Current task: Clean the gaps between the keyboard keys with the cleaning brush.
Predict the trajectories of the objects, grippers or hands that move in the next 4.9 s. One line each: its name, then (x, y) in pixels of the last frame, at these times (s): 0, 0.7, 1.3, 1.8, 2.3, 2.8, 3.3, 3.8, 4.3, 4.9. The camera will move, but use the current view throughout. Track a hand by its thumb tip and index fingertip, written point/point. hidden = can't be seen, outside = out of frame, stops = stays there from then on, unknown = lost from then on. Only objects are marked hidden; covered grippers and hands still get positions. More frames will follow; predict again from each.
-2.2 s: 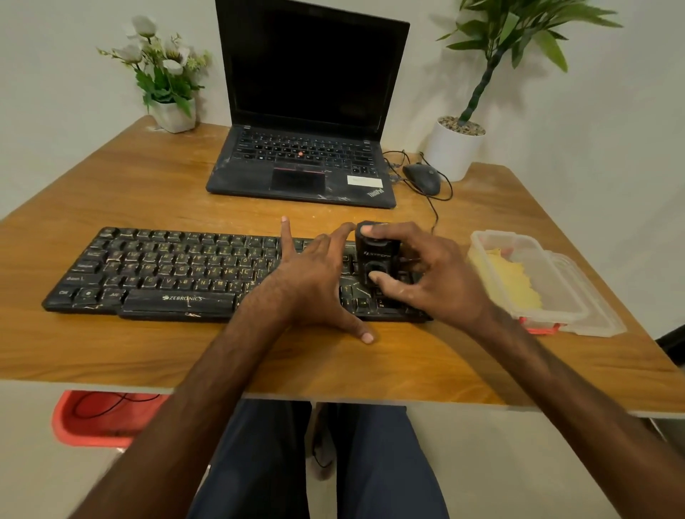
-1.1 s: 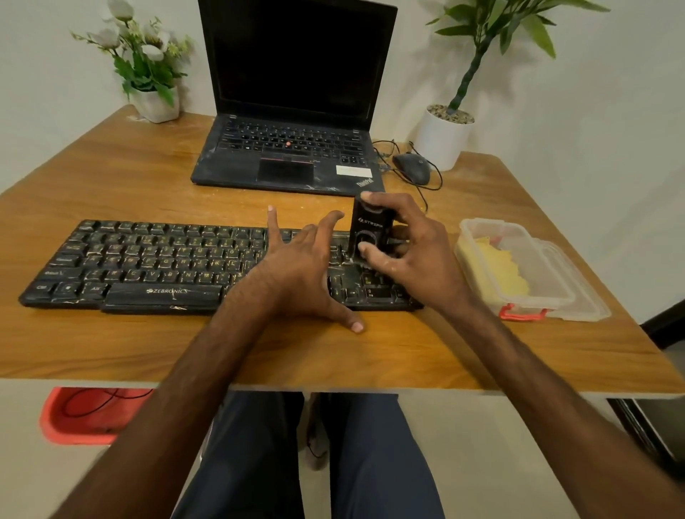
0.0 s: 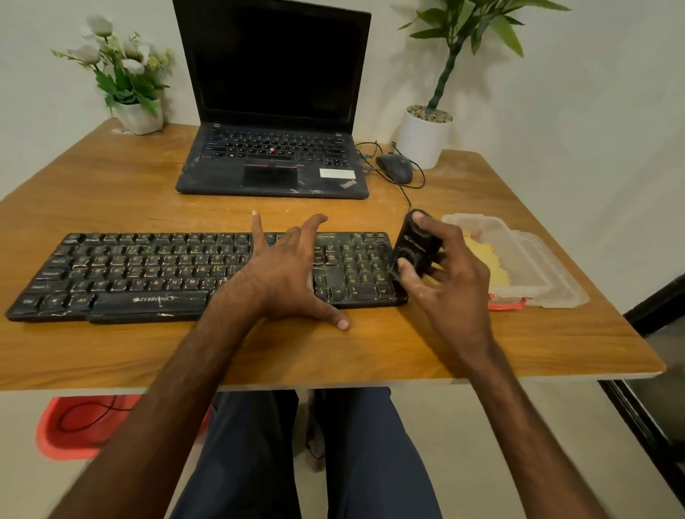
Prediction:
black keyboard cleaning brush: (414, 248) (364, 219) (363, 252) (405, 264) (386, 229) (337, 263) (319, 251) (300, 267) (325, 235) (331, 263)
left hand: (355, 320)/(326, 211) (354, 320)/(325, 209) (352, 319)/(324, 210) (354, 318)/(325, 210) (351, 321)/(323, 212) (320, 324)/(298, 206) (319, 326)/(300, 207) (319, 326)/(302, 211) (317, 324)/(292, 205) (317, 325)/(292, 208)
right hand: (399, 263)/(419, 216) (356, 234)/(361, 185) (358, 272)/(363, 222) (395, 284)/(411, 231) (373, 244)/(387, 194) (330, 283)/(336, 228) (312, 268)/(314, 214) (298, 277)/(296, 223) (314, 250)/(319, 200) (323, 283)/(326, 227)

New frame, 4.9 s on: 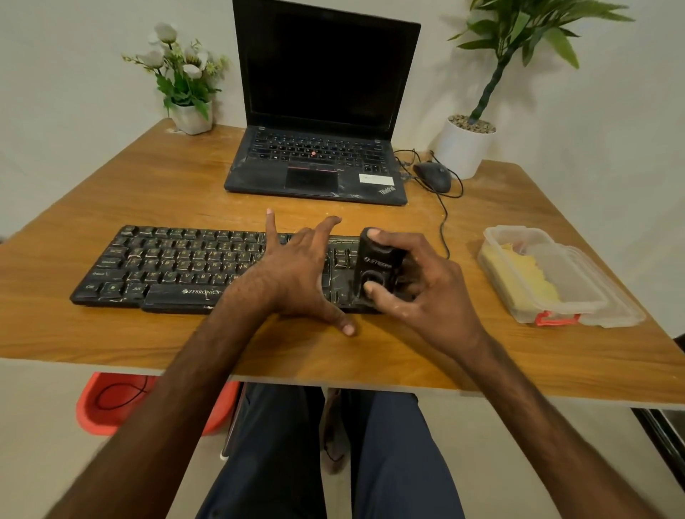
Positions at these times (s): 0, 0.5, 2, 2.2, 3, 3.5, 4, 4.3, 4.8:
black keyboard cleaning brush: (378, 266) (362, 235) (371, 239) (358, 228) (385, 222) (387, 251) (385, 276) (364, 281) (352, 271)
left hand: (357, 326)/(337, 211) (360, 328)/(338, 211) (361, 327)/(335, 210) (359, 320)/(333, 212) (347, 315)/(324, 211) (348, 314)/(328, 208) (347, 316)/(326, 210) (348, 317)/(327, 210) (345, 323)/(326, 213)
right hand: (368, 286)/(376, 232) (350, 253)/(359, 201) (362, 253)/(375, 206) (349, 240)/(355, 193) (374, 237)/(387, 189) (375, 267)/(388, 217) (376, 295)/(385, 241) (358, 296)/(367, 241) (346, 284)/(345, 233)

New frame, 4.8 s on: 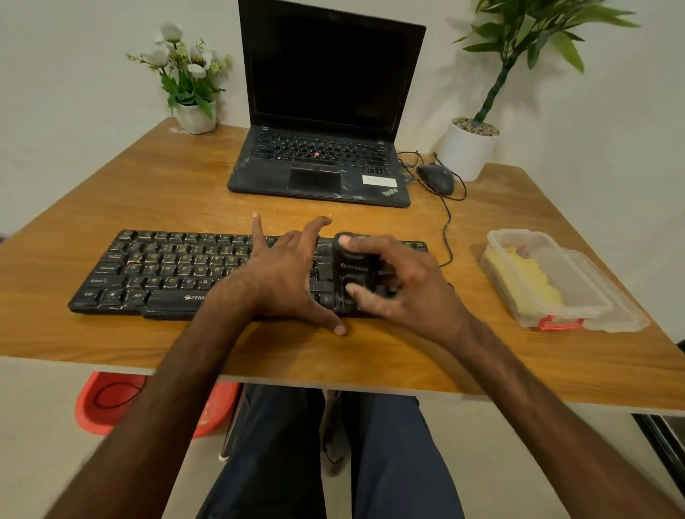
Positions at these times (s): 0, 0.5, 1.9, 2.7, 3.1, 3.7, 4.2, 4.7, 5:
black keyboard cleaning brush: (355, 273) (383, 246) (389, 208) (415, 194) (426, 210) (337, 210) (327, 218) (397, 217) (381, 236)
left hand: (348, 325)/(330, 214) (348, 325)/(327, 213) (341, 323)/(322, 209) (342, 322)/(318, 213) (342, 321)/(317, 213) (342, 319)/(313, 206) (339, 316)/(309, 203) (340, 314)/(312, 208) (340, 316)/(311, 209)
right hand: (349, 286)/(349, 235) (373, 260)/(384, 211) (380, 218)/(391, 175) (403, 206)/(421, 163) (416, 221)/(429, 181) (329, 221)/(335, 176) (322, 229)/(325, 184) (385, 225)/(398, 183) (372, 248)/(381, 201)

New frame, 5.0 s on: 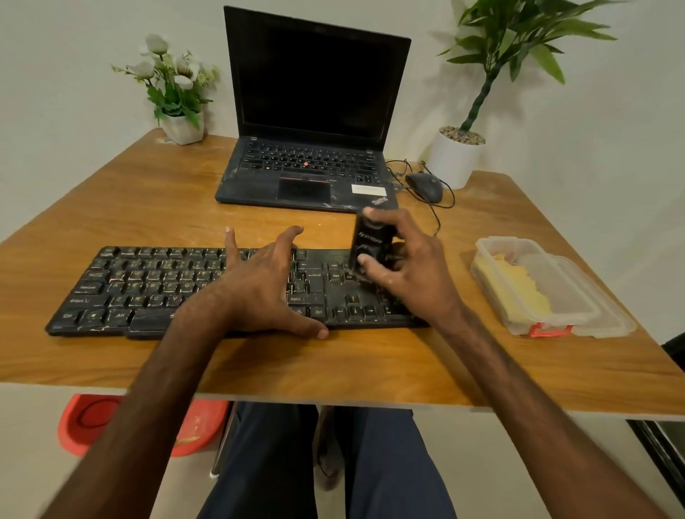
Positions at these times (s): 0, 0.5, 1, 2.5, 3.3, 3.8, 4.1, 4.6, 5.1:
black keyboard cleaning brush: (370, 246) (371, 250) (357, 258) (388, 242) (334, 236) (340, 253) (346, 232) (331, 238) (338, 231)
left hand: (330, 329)/(299, 220) (331, 330)/(301, 222) (328, 332)/(301, 225) (322, 343)/(290, 222) (276, 318)/(251, 260) (231, 299)/(206, 245) (157, 275)/(128, 223) (187, 314)/(141, 236) (301, 338)/(271, 250)
right hand: (362, 258)/(370, 212) (364, 263)/(374, 216) (352, 271)/(360, 226) (377, 254)/(409, 209) (325, 249)/(341, 200) (330, 271)/(348, 207) (339, 244)/(355, 197) (324, 250)/(337, 201) (327, 251)/(343, 193)

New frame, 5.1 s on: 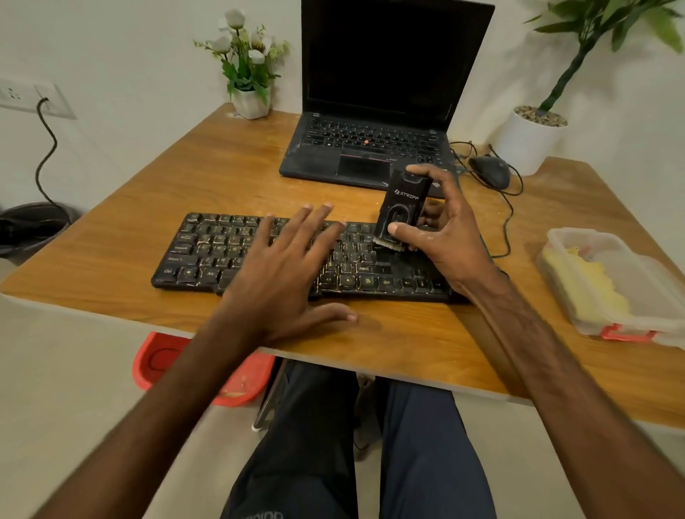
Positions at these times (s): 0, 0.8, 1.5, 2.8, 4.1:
black keyboard cleaning brush: (402, 209) (401, 201) (384, 237) (395, 245) (392, 224)
right hand: (389, 228)/(411, 170) (396, 211)/(414, 166) (381, 250)/(393, 197) (389, 262)/(403, 206) (380, 239)/(401, 185)

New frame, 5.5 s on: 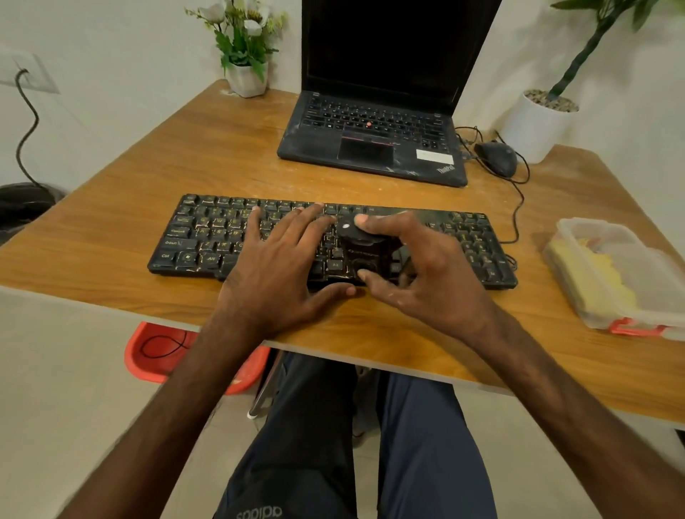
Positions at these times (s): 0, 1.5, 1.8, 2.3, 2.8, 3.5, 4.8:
black keyboard cleaning brush: (367, 249) (340, 254) (405, 259) (400, 259) (389, 260) (345, 257) (377, 231)
left hand: (360, 282)/(326, 215) (353, 279)/(327, 208) (345, 282)/(327, 203) (343, 280)/(327, 206) (342, 281)/(327, 210) (351, 277)/(330, 214) (346, 280)/(327, 213)
right hand: (363, 274)/(369, 215) (337, 281)/(339, 222) (394, 283)/(413, 223) (388, 282)/(406, 223) (381, 284)/(394, 228) (344, 283)/(349, 227) (371, 248)/(390, 190)

